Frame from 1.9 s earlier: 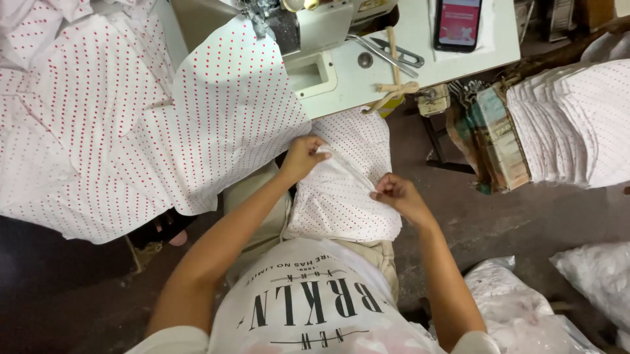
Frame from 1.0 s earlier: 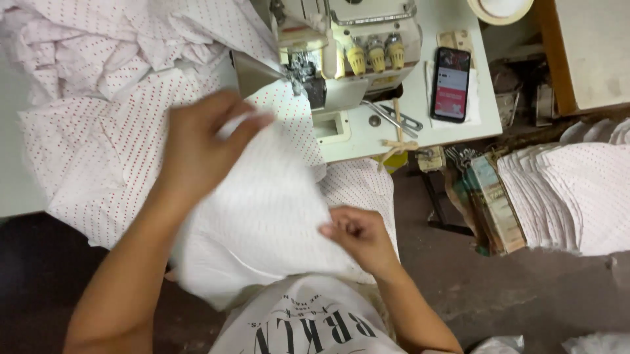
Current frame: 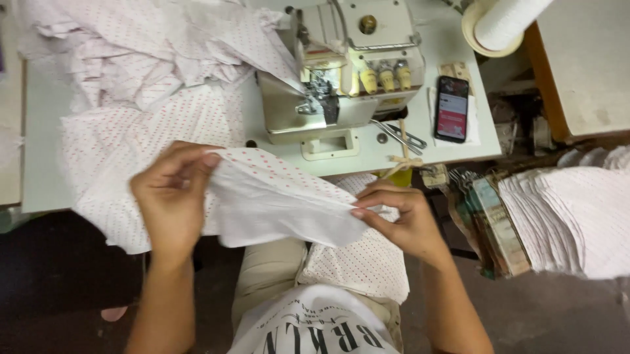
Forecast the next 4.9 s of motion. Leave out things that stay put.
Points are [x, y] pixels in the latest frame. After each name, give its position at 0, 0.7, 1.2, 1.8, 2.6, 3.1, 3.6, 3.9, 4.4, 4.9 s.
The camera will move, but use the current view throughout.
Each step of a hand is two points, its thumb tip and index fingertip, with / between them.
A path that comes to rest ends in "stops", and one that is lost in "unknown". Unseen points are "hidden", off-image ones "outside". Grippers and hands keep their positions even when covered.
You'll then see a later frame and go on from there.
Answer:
red-dotted white fabric piece: [283, 185] [279, 179] [268, 163] [283, 156] [250, 127] [267, 104] [246, 69] [254, 47] [260, 45] [260, 45]
red-dotted white fabric piece: [281, 202] [282, 178] [275, 158] [289, 151] [250, 127] [267, 103] [246, 69] [254, 47] [260, 45] [260, 45]
left hand: [218, 157]/[215, 152] [243, 75]/[252, 71] [314, 122]/[312, 116] [296, 93]/[291, 81] [302, 101]/[293, 75] [267, 59]/[250, 39] [213, 76]/[219, 63] [213, 35]/outside [208, 100]/[200, 92] [191, 88]/[192, 88]
right hand: [353, 215]/[352, 209] [337, 220]/[347, 212] [313, 151]/[311, 151] [321, 152]/[328, 153] [318, 155]/[317, 158] [320, 131]/[321, 148] [338, 157]/[336, 174] [326, 172]/[325, 188] [300, 178]/[302, 193] [225, 139]/[234, 115]

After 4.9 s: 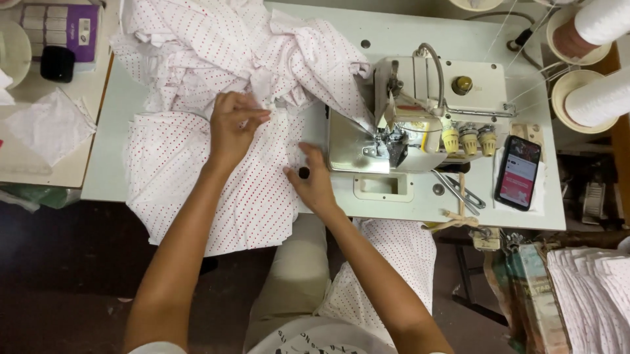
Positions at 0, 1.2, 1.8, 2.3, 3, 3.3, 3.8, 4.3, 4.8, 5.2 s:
red-dotted white fabric piece: [222, 182] [224, 185] [226, 199] [323, 207] [314, 205] [314, 205] [314, 205] [314, 205] [324, 200] [292, 101]
red-dotted white fabric piece: hidden [392, 277] [392, 277] [392, 277] [395, 277] [397, 281] [445, 271] [373, 282] [343, 198] [306, 120]
left hand: [265, 115]/[267, 115] [257, 188]/[260, 191] [205, 54]/[198, 55] [368, 141]/[367, 123] [340, 308]/[340, 308] [339, 307]/[333, 302] [453, 239]/[457, 229] [373, 204]/[364, 204] [362, 147]/[356, 151] [172, 126]/[178, 135]
right hand: [287, 168]/[300, 146] [273, 173]/[263, 156] [281, 240]/[284, 209] [374, 231]/[371, 228] [408, 291]/[404, 285] [392, 318]/[389, 307] [504, 287]/[506, 286] [408, 320]/[404, 311] [374, 209]/[392, 221] [380, 157]/[383, 147]

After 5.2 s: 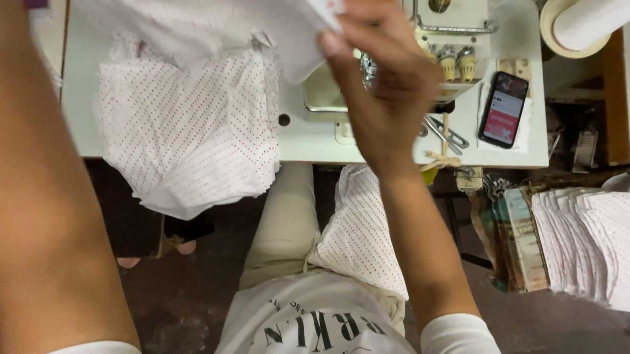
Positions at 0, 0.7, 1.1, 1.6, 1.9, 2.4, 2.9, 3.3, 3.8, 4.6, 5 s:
red-dotted white fabric piece: [251, 25] [360, 189] [326, 209] [313, 139] [330, 137] [333, 132] [334, 130] [320, 113] [302, 91] [297, 71] [299, 13]
red-dotted white fabric piece: [251, 25] [356, 215] [331, 208] [320, 135] [335, 132] [338, 126] [337, 126] [323, 110] [303, 88] [297, 71] [299, 13]
left hand: [119, 54]/[125, 64] [303, 145]/[304, 137] [257, 166]/[266, 162] [343, 86]/[341, 76] [377, 129]/[378, 122] [350, 112]/[353, 95] [335, 88]/[339, 74] [294, 127]/[286, 102] [345, 76]/[340, 44] [280, 71]/[280, 52] [233, 63]/[224, 65]
right hand: [325, 50]/[327, 37] [433, 230]/[432, 222] [397, 260]/[402, 254] [354, 157]/[374, 133] [360, 133]/[357, 140] [358, 139]/[356, 140] [360, 147]/[358, 149] [352, 127]/[352, 131] [353, 126]/[349, 133] [373, 153]/[371, 172] [348, 166]/[347, 184]

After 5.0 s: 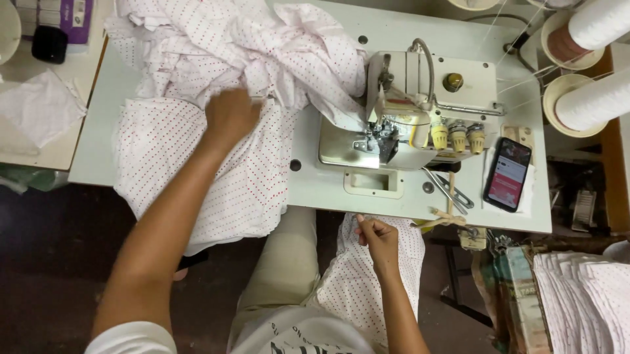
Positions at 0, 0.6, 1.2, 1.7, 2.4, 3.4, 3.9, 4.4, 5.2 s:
red-dotted white fabric piece: [207, 172] [194, 199] [304, 199] [326, 195] [323, 193] [323, 193] [314, 204] [302, 216] [368, 264]
red-dotted white fabric piece: hidden [385, 276] [385, 276] [385, 276] [388, 269] [390, 319] [317, 212] [318, 228] [363, 326]
left hand: [257, 109]/[249, 111] [179, 153]/[182, 150] [346, 136]/[341, 134] [353, 146]/[357, 126] [322, 304]/[324, 291] [337, 262]/[336, 260] [368, 155]/[363, 147] [362, 180]/[361, 180] [295, 224]/[297, 214]
right hand: [358, 216]/[356, 234] [231, 216]/[228, 208] [346, 221]/[342, 217] [359, 229]/[361, 228] [388, 297]/[385, 287] outside [358, 223]/[361, 223] [341, 242]/[343, 244] [454, 306]/[456, 303]

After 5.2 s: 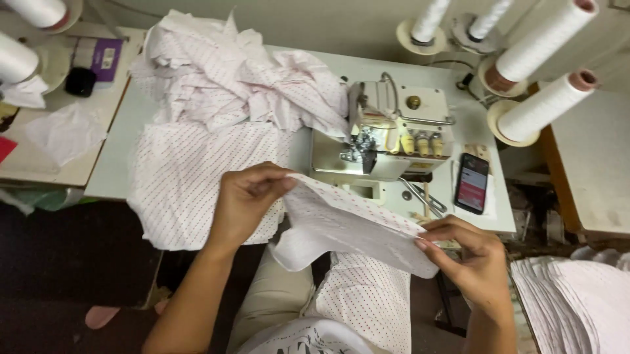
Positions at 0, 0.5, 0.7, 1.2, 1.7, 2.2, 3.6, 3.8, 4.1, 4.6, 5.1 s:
red-dotted white fabric piece: [349, 214] [329, 218] [297, 218] [319, 200] [337, 201] [327, 180] [313, 108] stops
red-dotted white fabric piece: [345, 231] [332, 214] [299, 216] [321, 198] [339, 199] [328, 179] [315, 104] stops
heap of red-dotted fabric pieces: [231, 79] [231, 79] [231, 79] [231, 79] [231, 79] [231, 79] [231, 79] [239, 63] [226, 71] [213, 34] [191, 52]
left hand: [294, 186]/[295, 177] [281, 142]/[279, 145] [343, 138]/[339, 137] [365, 185]/[367, 180] [361, 169]/[362, 159] [330, 182]/[313, 148] [305, 167]/[305, 195] [304, 92]/[288, 65] [308, 92]/[304, 73] outside/[248, 1] [247, 48]/[231, 19]
right hand: [416, 244]/[418, 243] [383, 271]/[395, 263] [360, 222]/[368, 214] [348, 203]/[352, 213] [373, 187]/[371, 188] [350, 179]/[349, 181] [362, 181]/[359, 198] [358, 184]/[361, 202] stops

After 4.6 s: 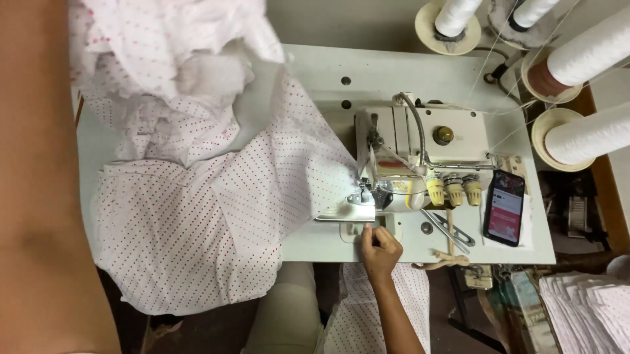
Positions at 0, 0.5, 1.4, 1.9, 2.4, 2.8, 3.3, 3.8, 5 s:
red-dotted white fabric piece: [182, 236] [182, 236] [193, 236] [206, 240] [207, 238] [193, 238] [123, 268] [246, 276] [291, 239]
heap of red-dotted fabric pieces: [162, 59] [143, 74] [156, 110] [156, 110] [156, 110] [156, 110] [156, 110] [156, 110] hidden
left hand: outside/[207, 6] [217, 62]/[192, 24] [267, 178]/[257, 176] [146, 234]/[171, 234] [178, 228]/[180, 231] [264, 190]/[258, 191] [56, 290]/[61, 289] [330, 210]/[331, 212] outside
right hand: [369, 224]/[370, 246] [368, 225]/[368, 245] [369, 225]/[370, 245] [367, 228]/[369, 249] [364, 229]/[368, 249] [329, 249]/[332, 259] [164, 340]/[155, 336] [315, 298]/[313, 286] outside

